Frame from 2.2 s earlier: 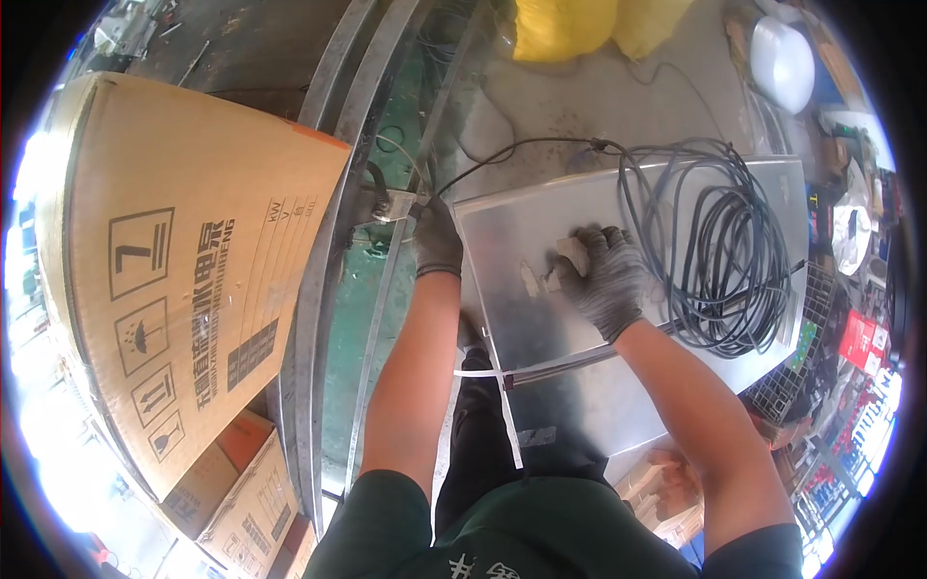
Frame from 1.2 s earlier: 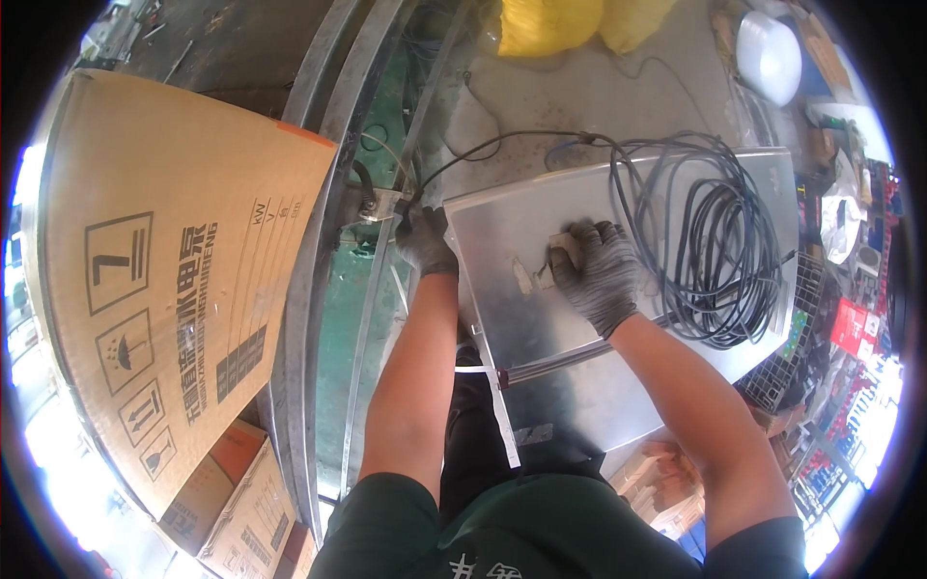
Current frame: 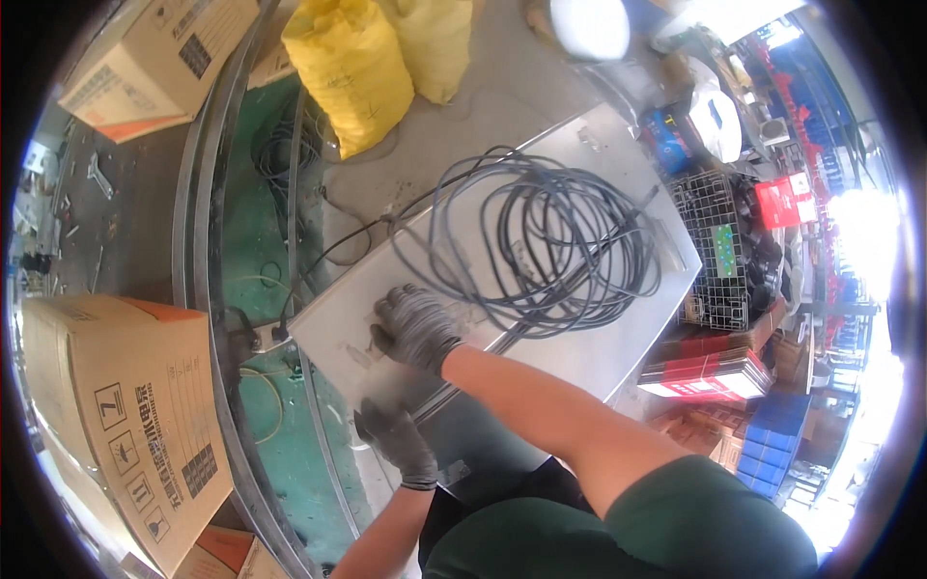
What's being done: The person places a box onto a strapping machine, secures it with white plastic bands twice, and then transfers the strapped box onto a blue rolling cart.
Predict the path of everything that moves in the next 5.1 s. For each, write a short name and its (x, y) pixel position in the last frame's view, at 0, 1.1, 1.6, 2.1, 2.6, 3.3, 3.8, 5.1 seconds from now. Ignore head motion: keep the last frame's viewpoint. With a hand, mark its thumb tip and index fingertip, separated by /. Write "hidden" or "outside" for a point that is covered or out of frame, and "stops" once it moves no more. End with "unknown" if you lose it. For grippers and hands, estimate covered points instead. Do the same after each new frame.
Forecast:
coiled black cable: (543, 243) (546, 228) (553, 146) (484, 76) hidden hidden hidden hidden
left hand: (395, 407)/(362, 399) (395, 399)/(358, 396) (390, 391)/(351, 385) (387, 392)/(347, 386) (365, 359)/(326, 352) (460, 537)/(447, 531) outside (608, 520)/(606, 510)
right hand: (384, 330)/(391, 313) (589, 297)/(576, 261) (574, 130)/(572, 122) (545, 64)/(531, 56) (619, 299)/(613, 293) (647, 331)/(639, 321) (617, 460)/(612, 451) outside

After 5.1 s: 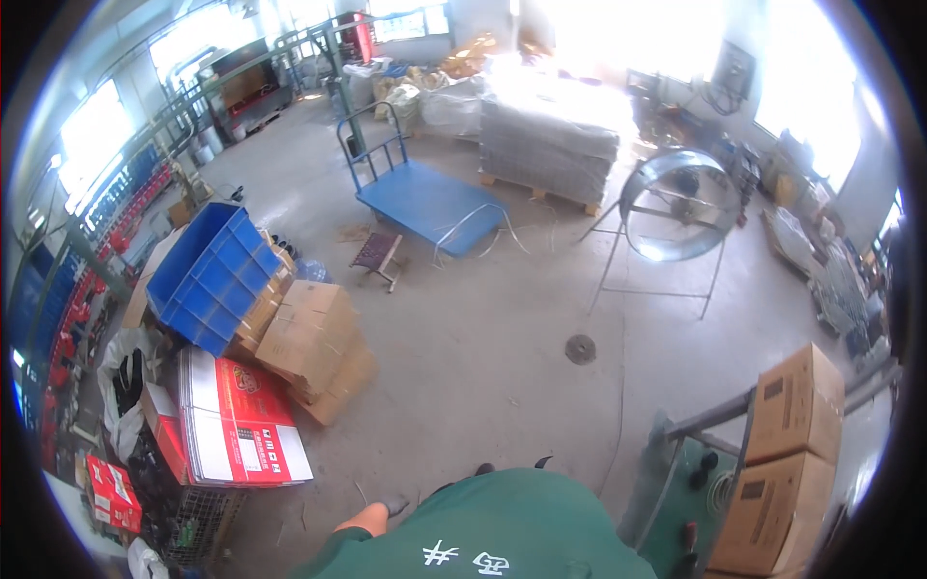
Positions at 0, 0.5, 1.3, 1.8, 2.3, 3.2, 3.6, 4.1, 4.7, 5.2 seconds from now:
blue platform cart: (427, 203) (427, 203) (427, 203) (427, 203) (427, 203) (427, 203) (425, 160) (414, 143) (413, 163) (430, 186)
left hand: (409, 503)/(406, 500) (407, 409)/(402, 411) (366, 337)/(368, 346) (324, 264)/(323, 270) (321, 175)/(321, 176) (385, 125)/(382, 125) (417, 113)/(415, 113) (412, 123)/(415, 123) (416, 132)/(421, 132) (421, 149)/(423, 153)
right hand: (634, 537)/(632, 538) (613, 420)/(613, 421) (496, 243)/(499, 246) (487, 232)/(485, 235) (443, 210)/(443, 214) (314, 226)/(316, 232) (356, 177)/(355, 187) (378, 134)/(384, 142) (383, 155)/(384, 163) (370, 167)/(369, 173)

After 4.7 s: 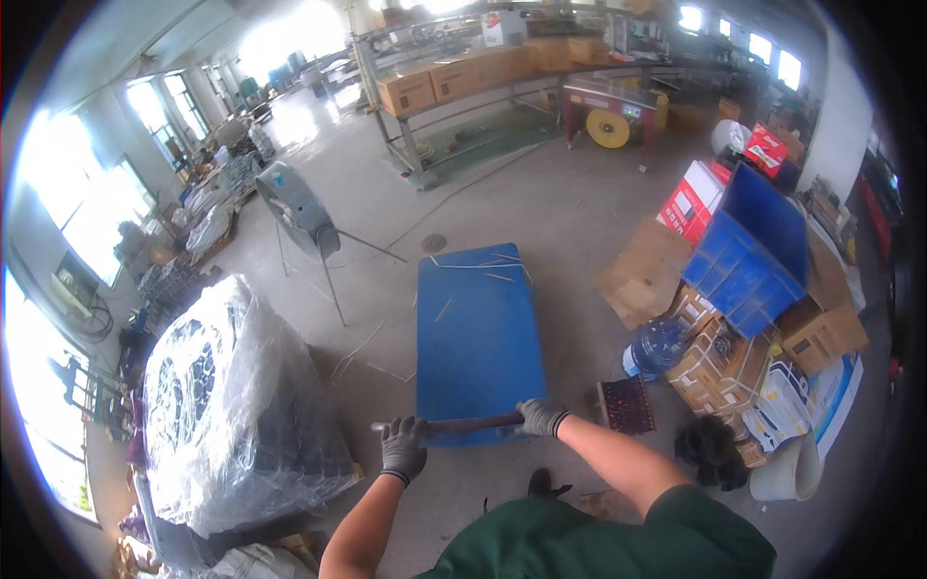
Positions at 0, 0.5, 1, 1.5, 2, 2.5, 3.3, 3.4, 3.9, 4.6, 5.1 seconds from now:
blue platform cart: (478, 345) (470, 310) (436, 291) (459, 234) (469, 192) (487, 165) (523, 150) (524, 150) (602, 252) stops
left hand: (424, 448)/(420, 423) (441, 408)/(443, 404) (353, 341)/(355, 334) (362, 335)/(366, 328) (329, 328)/(330, 331) (359, 238)/(362, 237) (391, 193)/(389, 199) (409, 161)/(408, 162) (427, 72)/(425, 70) (485, 60)/(484, 60) (525, 49)/(525, 47)
right hand: (516, 429)/(521, 412) (553, 396)/(557, 387) (425, 382)/(432, 373) (410, 285)/(416, 282) (461, 230)/(470, 227) (476, 188)/(489, 185) (492, 173)/(505, 187) (493, 179)/(504, 189) (509, 163)/(512, 174) (567, 149)/(565, 150) (559, 146)/(559, 150)

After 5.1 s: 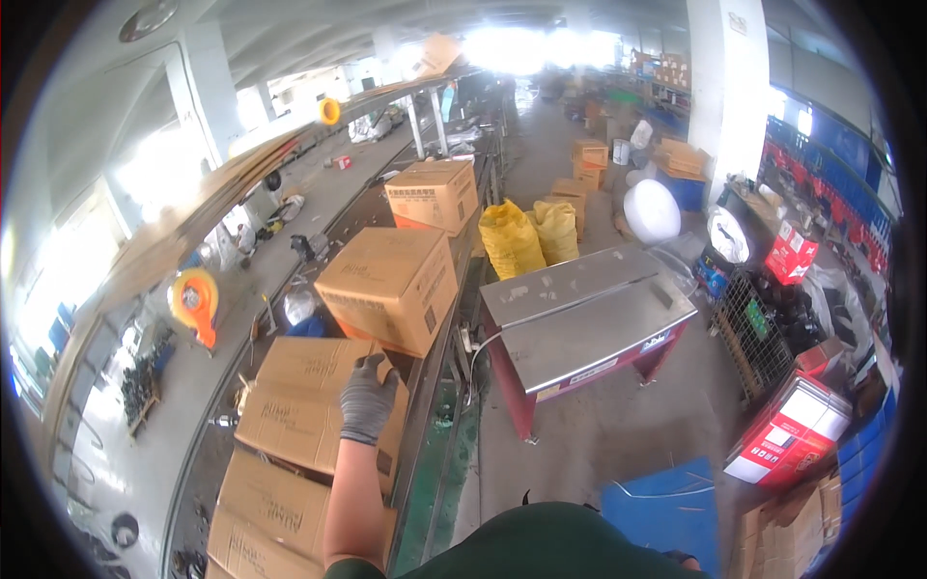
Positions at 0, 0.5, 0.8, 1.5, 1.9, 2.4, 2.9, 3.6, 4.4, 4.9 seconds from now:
left hand: (392, 372)/(379, 357) (455, 271)/(448, 244) (440, 258)/(438, 243) (384, 284)/(378, 289) (392, 284)/(385, 286) (396, 284)/(389, 287) stops
right hand: (658, 561)/(658, 562) (650, 517)/(647, 523) (660, 445)/(657, 450) (643, 279)/(640, 263) (637, 238)/(638, 213) (653, 227)/(665, 203) (637, 355)/(635, 350) (645, 413)/(643, 419) (642, 394)/(641, 412) (632, 409)/(636, 417)

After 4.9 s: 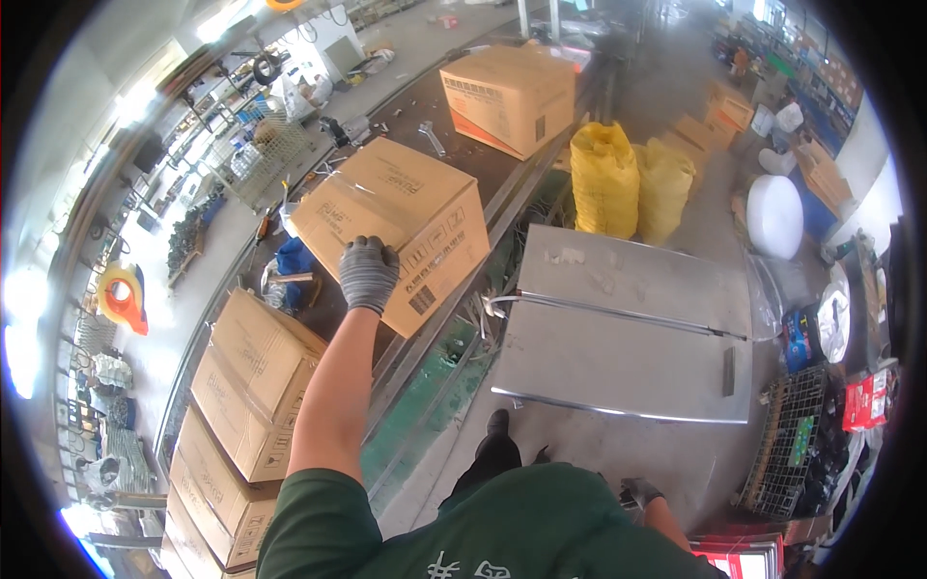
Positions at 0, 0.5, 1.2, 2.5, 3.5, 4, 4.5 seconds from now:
cardboard pump box: (391, 229) (393, 239) (395, 254) (619, 322) (706, 367) (717, 361) (735, 382)
left hand: (387, 249)/(378, 251) (294, 223)/(284, 224) (294, 229)/(301, 233) (612, 211)/(611, 219) (697, 274)/(689, 260) (699, 304)/(686, 293) (532, 327)/(520, 334)
right hand: (623, 481)/(621, 489) (558, 296)/(551, 306) (494, 251)/(491, 260) (674, 414)/(657, 407) (738, 417)/(728, 411) (725, 415)/(730, 407) (771, 460)/(770, 449)

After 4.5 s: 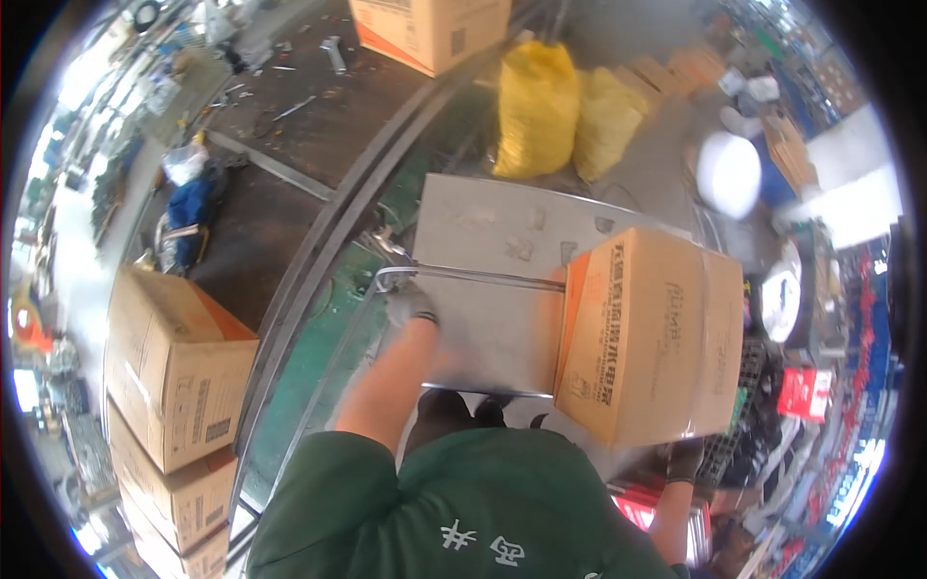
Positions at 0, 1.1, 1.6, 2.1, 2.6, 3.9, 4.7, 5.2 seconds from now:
cardboard pump box: (652, 336) (638, 325) (645, 329) (643, 332) (644, 334) (660, 325) (637, 323) (637, 323)
white plastic strapping band: (388, 272) (345, 184) (325, 159) (374, 148) (407, 133) (554, 41) (666, 264) (657, 263)
left hand: (409, 277)/(398, 283) (411, 194)/(405, 179) (370, 179)/(374, 184) (326, 221)/(332, 218) (450, 240)/(436, 243) (569, 187)/(582, 183) (629, 261)/(620, 246) (636, 267)/(609, 241)
right hand: (692, 425)/(691, 413) (665, 390)/(678, 378) (664, 393)/(675, 382) (666, 393)/(672, 386) (665, 393)/(672, 387) (658, 388)/(665, 377) (716, 303)/(713, 307) (693, 287)/(690, 281)

